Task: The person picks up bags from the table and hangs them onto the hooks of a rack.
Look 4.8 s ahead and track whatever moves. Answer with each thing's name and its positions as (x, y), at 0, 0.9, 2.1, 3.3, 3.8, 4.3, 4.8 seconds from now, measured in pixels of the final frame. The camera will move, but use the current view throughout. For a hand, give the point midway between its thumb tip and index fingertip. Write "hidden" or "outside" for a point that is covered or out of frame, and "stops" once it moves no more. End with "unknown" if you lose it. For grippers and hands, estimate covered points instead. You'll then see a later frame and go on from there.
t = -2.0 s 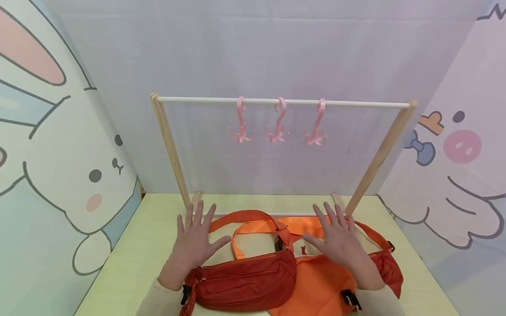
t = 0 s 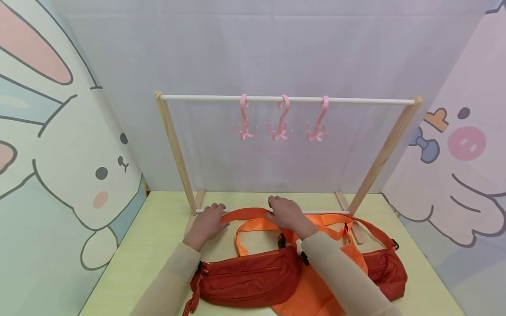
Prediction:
dark red waist bag with orange zipper: (250, 278) (250, 278) (248, 276) (247, 275) (242, 259) (246, 229) (246, 226)
left hand: (225, 219) (224, 225) (222, 208) (219, 186) (211, 178) (222, 165) (219, 137)
right hand: (269, 216) (272, 217) (272, 209) (249, 199) (252, 187) (258, 167) (256, 150)

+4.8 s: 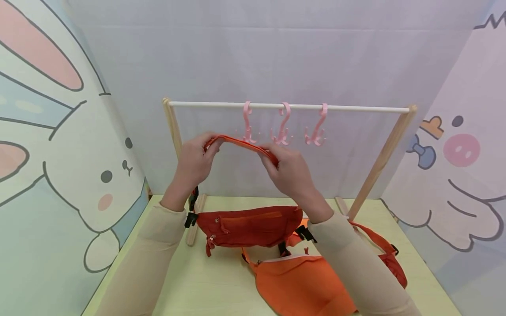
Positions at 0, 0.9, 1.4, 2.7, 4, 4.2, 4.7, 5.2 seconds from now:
dark red waist bag with orange zipper: (249, 226) (252, 212) (252, 212) (245, 214) (248, 213) stops
left hand: (223, 141) (230, 120) (229, 135) (222, 158) (215, 170) (214, 173) (219, 183) (241, 201)
right hand: (258, 153) (255, 139) (257, 144) (259, 152) (275, 170) (279, 174) (291, 187) (298, 207)

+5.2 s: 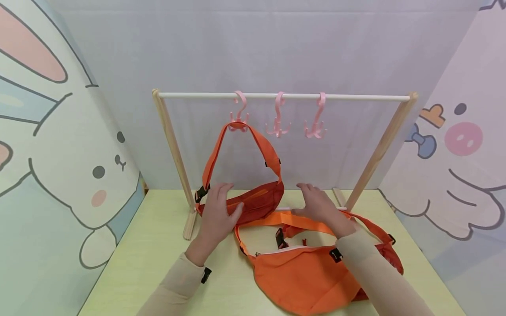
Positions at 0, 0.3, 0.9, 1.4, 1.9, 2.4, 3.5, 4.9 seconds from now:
bright orange waist bag with white zipper: (307, 278) (307, 278) (307, 278) (306, 277) (305, 278) (305, 279) (299, 283) (273, 258)
left hand: (237, 196) (252, 210) (260, 223) (261, 227) (261, 231) (258, 231) (260, 212) (260, 174)
right hand: (295, 200) (298, 211) (302, 221) (298, 225) (295, 226) (299, 233) (298, 211) (298, 175)

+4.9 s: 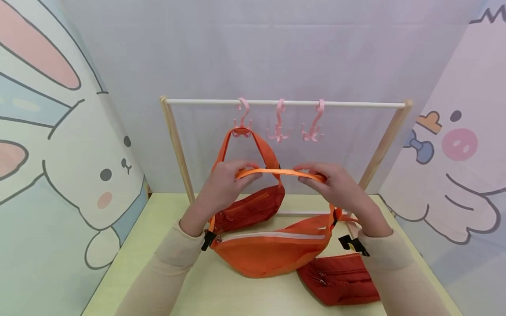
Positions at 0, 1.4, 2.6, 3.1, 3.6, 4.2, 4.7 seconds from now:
bright orange waist bag with white zipper: (273, 249) (276, 212) (268, 219) stops
left hand: (261, 176) (259, 129) (261, 151) (256, 163) (254, 173) (252, 176) (250, 182)
right hand: (298, 178) (291, 133) (291, 141) (292, 150) (291, 154) (294, 160) (299, 168)

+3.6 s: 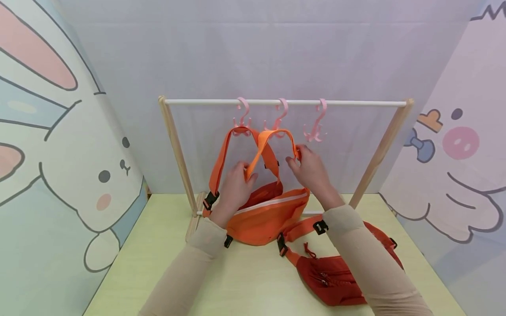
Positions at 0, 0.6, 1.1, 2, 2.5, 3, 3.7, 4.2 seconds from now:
left hand: (254, 173) (252, 177) (250, 182) (252, 192) (257, 202) (262, 213) (270, 226) (272, 232)
right hand: (291, 154) (295, 159) (299, 168) (314, 184) (324, 191) (332, 198) (339, 211) (341, 218)

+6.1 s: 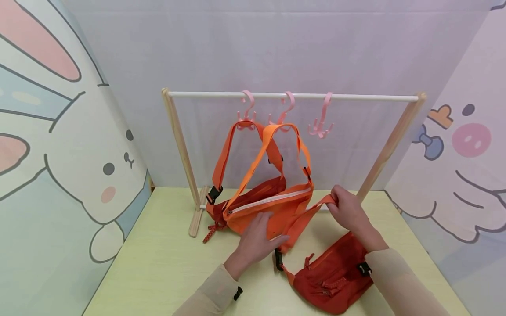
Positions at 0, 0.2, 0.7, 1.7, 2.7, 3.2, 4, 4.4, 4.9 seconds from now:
dark red waist bag with cord pulls: (336, 275) (332, 275) (325, 280) (314, 281) (298, 272) (295, 261) (309, 232) (313, 224) (318, 210)
left hand: (282, 228) (287, 227) (299, 223) (285, 224) (273, 208) (284, 196) (298, 164) (301, 153) (301, 134)
right hand: (335, 203) (330, 203) (315, 202) (308, 205) (304, 209) (312, 200) (327, 172) (334, 154) (339, 130)

